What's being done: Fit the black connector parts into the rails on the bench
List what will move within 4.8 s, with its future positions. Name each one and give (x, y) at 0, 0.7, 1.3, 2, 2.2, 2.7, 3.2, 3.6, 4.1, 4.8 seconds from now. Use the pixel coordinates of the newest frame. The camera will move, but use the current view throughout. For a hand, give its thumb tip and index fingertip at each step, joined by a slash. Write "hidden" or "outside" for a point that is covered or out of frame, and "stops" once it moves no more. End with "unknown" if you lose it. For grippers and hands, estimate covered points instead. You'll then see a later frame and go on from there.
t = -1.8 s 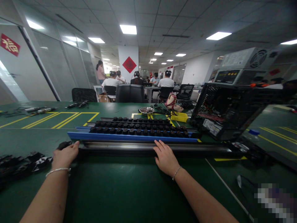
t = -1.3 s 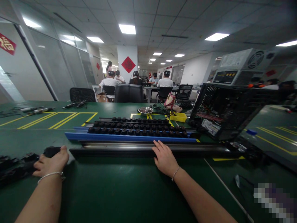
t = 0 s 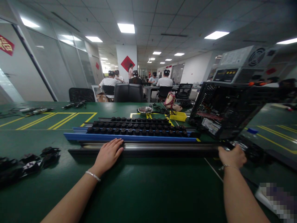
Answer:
black connector part: hidden (228, 146) (226, 146) (225, 146) (224, 146) (221, 146) (218, 146) (215, 146) (211, 145) (206, 144)

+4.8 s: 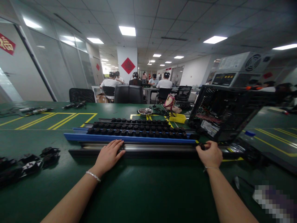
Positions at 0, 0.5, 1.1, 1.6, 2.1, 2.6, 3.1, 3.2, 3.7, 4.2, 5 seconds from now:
black connector part: (205, 146) (203, 146) (193, 145) (187, 145) (184, 145) (182, 145) (180, 145) (180, 145) (176, 145) (174, 145) (169, 145)
right hand: (199, 146)/(206, 143) (197, 146)/(204, 143) (189, 145)/(194, 141) (183, 144)/(188, 142) (181, 144)/(186, 142) (179, 144)/(183, 142) (176, 144)/(180, 142) (176, 144)/(180, 142) (172, 144)/(176, 143) (169, 144)/(174, 144) (171, 144)/(172, 148)

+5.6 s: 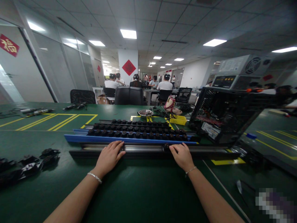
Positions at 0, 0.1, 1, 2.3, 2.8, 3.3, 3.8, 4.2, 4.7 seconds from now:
black connector part: (167, 147) (166, 147) (161, 148) (157, 148) (153, 148) (151, 148) (150, 148) (149, 148) (146, 147)
right hand: (170, 146)/(169, 150) (170, 147)/(170, 150) (165, 149)/(163, 151) (161, 152)/(159, 149) (159, 155)/(156, 149) (157, 157)/(154, 150) (156, 157)/(152, 149) (156, 157)/(152, 149) (154, 158)/(149, 149)

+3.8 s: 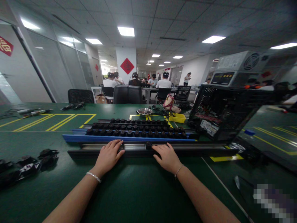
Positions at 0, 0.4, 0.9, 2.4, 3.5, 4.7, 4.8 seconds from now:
black connector part: (148, 146) (148, 146) (145, 146) (141, 146) (133, 146) (120, 144) (118, 144)
left hand: (124, 150)/(123, 141) (124, 150)/(123, 141) (124, 150)/(122, 141) (145, 157)/(146, 145) (142, 155)/(138, 143) (127, 148)/(126, 143) (125, 148)/(124, 143)

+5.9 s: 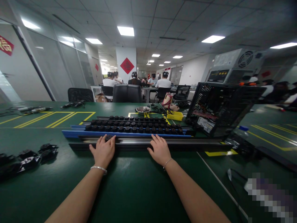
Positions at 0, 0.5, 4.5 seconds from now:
black connector part: (108, 138) (101, 139) hidden
left hand: (113, 139)/(115, 137) (106, 138)/(108, 136) (74, 140)/(81, 137)
right hand: (148, 148)/(149, 145) (149, 148)/(150, 145) (178, 133)/(183, 137)

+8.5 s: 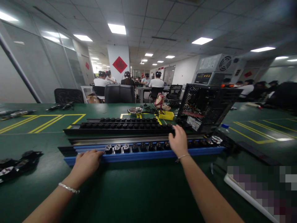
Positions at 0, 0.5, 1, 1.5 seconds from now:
left hand: (99, 157)/(104, 153) (110, 158)/(105, 151) (109, 151)/(106, 147) (112, 149)/(112, 141)
right hand: (172, 134)/(173, 126) (131, 150)/(130, 143) (131, 151)/(130, 144) (126, 155)/(123, 146)

